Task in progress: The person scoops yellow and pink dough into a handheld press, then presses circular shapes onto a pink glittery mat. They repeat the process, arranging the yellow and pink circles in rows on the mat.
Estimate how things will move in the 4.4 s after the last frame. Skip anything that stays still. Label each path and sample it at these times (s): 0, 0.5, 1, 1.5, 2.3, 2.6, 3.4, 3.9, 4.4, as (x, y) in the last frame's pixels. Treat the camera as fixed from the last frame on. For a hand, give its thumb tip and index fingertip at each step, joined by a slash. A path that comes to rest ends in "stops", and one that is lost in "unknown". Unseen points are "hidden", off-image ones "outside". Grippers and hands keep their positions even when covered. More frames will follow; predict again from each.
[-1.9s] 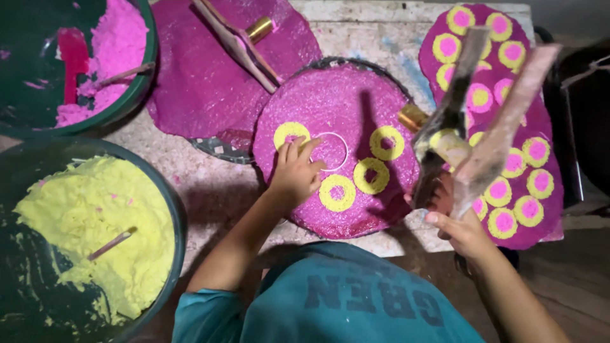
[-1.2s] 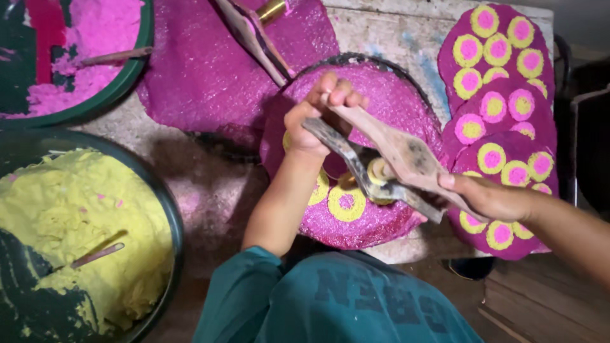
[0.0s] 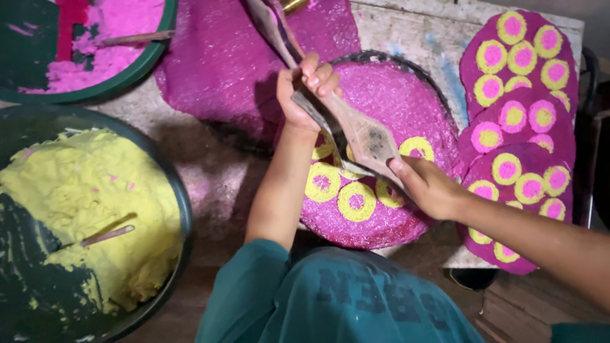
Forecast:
wooden press with dark handle and brass barrel for yellow dough: (360, 143) (478, 151) (531, 211) (521, 253) (473, 211) (471, 205) (352, 140) (354, 126) (365, 139)
thin white ring: (350, 160) (350, 160) (364, 158) (350, 125) (322, 174) (330, 163) (335, 154) stops
round tray topped with pink glittery mat: (367, 152) (367, 152) (367, 152) (348, 165) (361, 157) stops
left hand: (293, 70)/(304, 77) (359, 144)/(354, 104) (371, 179)/(368, 126) (287, 113)/(290, 100) (327, 198)/(310, 147) (334, 186)/(317, 136) (264, 73)/(289, 88) (284, 65)/(295, 79) (300, 84)/(314, 92)
right hand: (393, 161)/(388, 182) (525, 182)/(481, 188) (562, 269)/(501, 222) (535, 310)/(488, 262) (494, 266)/(447, 228) (491, 259)/(442, 222) (387, 151)/(385, 176) (381, 140)/(387, 148) (398, 148)/(402, 168)

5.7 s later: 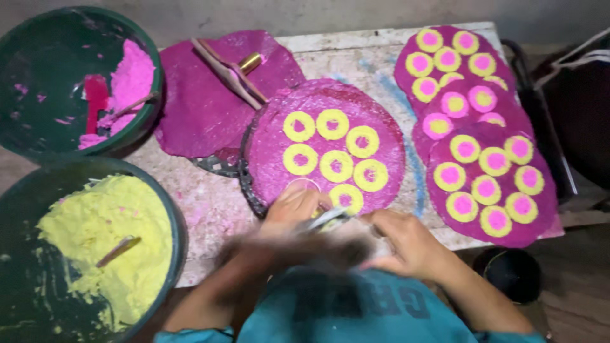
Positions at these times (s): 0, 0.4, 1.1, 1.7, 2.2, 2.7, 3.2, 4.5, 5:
wooden press with dark handle and brass barrel for yellow dough: (329, 229) (341, 311) (105, 312) outside outside (8, 296) outside (154, 243) (311, 249)
wooden stick for yellow dough: (117, 252) (117, 252) (117, 252) (109, 241) (92, 255) (83, 255) (17, 235) (168, 229) (168, 229)
left hand: (333, 250)/(321, 212) (313, 312)/(327, 298) outside/(150, 305) outside (33, 316)/outside (38, 302)/outside outside (177, 272)/(187, 229) (338, 242)/(337, 219)
right hand: (374, 267)/(370, 223) (391, 329)/(376, 280) (170, 203)/(150, 207) (86, 250)/(88, 245) (45, 300)/(29, 282) (11, 304)/outside outside (159, 191)/(120, 152) (340, 255)/(319, 221)

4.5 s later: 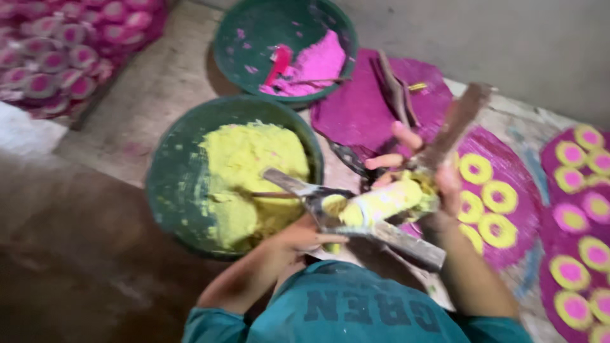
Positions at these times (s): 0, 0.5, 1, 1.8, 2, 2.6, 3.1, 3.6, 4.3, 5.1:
wooden press with dark handle and brass barrel for yellow dough: (367, 208) (512, 281) (570, 220) (496, 192) (496, 195) (495, 186) (510, 182) (573, 189) (591, 189) (389, 115)
thin white ring: (437, 226) (437, 226) (437, 226) (437, 226) (437, 226) (437, 226) (437, 226) (444, 218) (404, 191) (359, 241)
left hand: (353, 239)/(367, 209) (495, 290)/(500, 269) (476, 179)/(526, 141) (416, 147)/(428, 149) (417, 155)/(429, 156) (429, 139)/(438, 145) (440, 143)/(459, 140) (465, 230)/(462, 185) (426, 209)/(413, 171) (380, 253)/(358, 215)
right hand: (447, 174)/(405, 132) (527, 302)/(547, 263) (600, 250)/(541, 265) (522, 210)/(510, 240) (523, 211)/(515, 244) (513, 210)/(505, 229) (534, 204)/(523, 210) (596, 234)/(541, 228) (596, 230)/(551, 218) (380, 122)/(412, 105)

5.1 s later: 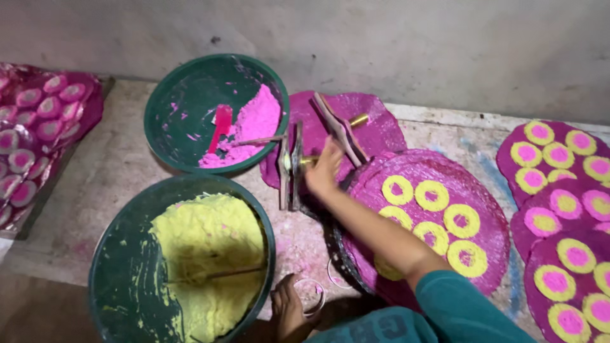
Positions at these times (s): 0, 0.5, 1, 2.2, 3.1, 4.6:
wooden press with brass barrel for pink dough: (340, 129) (344, 119) (366, 185) (424, 225) (457, 313) (118, 120)
thin white ring: (307, 297) (311, 283) (311, 283) (311, 283) hidden hidden
red plastic spatula: (220, 127) (220, 127) (220, 127) (220, 127) (220, 127) (178, 126)
left hand: (328, 308)/(299, 271) (325, 297)/(300, 259) (310, 190)/(323, 166) (390, 202)/(392, 206) (465, 308)/(475, 288) (137, 133)/(138, 132)
right hand: (307, 162)/(333, 138) (347, 137)/(361, 128) (417, 192)/(413, 214) (457, 239)/(458, 244) outside/(517, 308) (186, 144)/(185, 140)

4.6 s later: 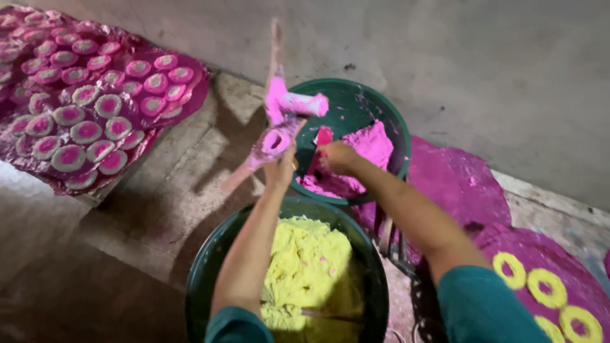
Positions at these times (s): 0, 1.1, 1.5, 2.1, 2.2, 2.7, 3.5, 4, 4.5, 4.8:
wooden press with brass barrel for pink dough: (279, 124) (293, 141) (299, 143) (296, 143) (295, 142) (299, 143) (299, 143) (298, 142) (298, 139) (289, 134)
wooden stick for pink dough: (388, 175) (388, 175) (388, 175) hidden hidden hidden (351, 168) (353, 159) (339, 196) (336, 188)
red plastic spatula: (322, 143) (392, 138) (415, 136) (345, 170) (348, 172) (400, 166) (377, 161) stops
left hand: (294, 142)/(291, 139) (302, 154)/(292, 138) (311, 156)/(300, 141) (308, 153)/(298, 144) (309, 153)/(297, 143) (309, 155)/(300, 145) (310, 152)/(299, 145) (310, 152)/(297, 142) (309, 150)/(295, 140) (299, 147)/(285, 133)
right hand: (317, 160)/(314, 155) (324, 155)/(326, 149) (415, 135)/(418, 135) (362, 183)/(362, 179) (370, 179)/(367, 176) (380, 164)/(381, 157) (358, 184)/(367, 176) (366, 170)/(366, 168) (351, 202)/(352, 198) (334, 196)/(329, 189)

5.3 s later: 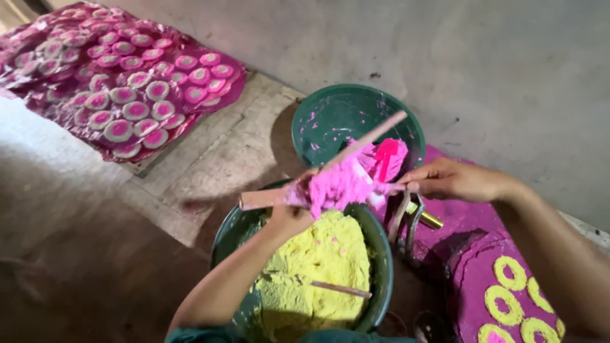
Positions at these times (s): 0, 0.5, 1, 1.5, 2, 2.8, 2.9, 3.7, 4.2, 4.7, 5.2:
wooden press with brass barrel for pink dough: (319, 186) (305, 223) (270, 202) (283, 208) (301, 258) (297, 253) (300, 249) (271, 206) (262, 190) (243, 199) (243, 198)
wooden stick for pink dough: (391, 188) (396, 246) (313, 263) (332, 257) (373, 275) (378, 273) (385, 272) (314, 267) (324, 246) (407, 197) (407, 197)
left hand: (330, 196)/(325, 172) (303, 241)/(305, 230) (273, 214)/(265, 193) (291, 219)/(280, 193) (304, 261)/(302, 242) (295, 264)/(296, 230) (308, 270)/(305, 232) (278, 226)/(270, 203) (272, 199)/(247, 176) (263, 202)/(246, 189) (263, 203)/(247, 189)
right hand: (411, 189)/(392, 189) (380, 258)/(361, 240) (332, 278)/(319, 251) (342, 265)/(330, 244) (335, 284)/(323, 270) (368, 281)/(363, 270) (342, 273)/(340, 263) (340, 281)/(329, 257) (356, 263)/(340, 244) (329, 312)/(322, 305) (334, 289)/(332, 285)

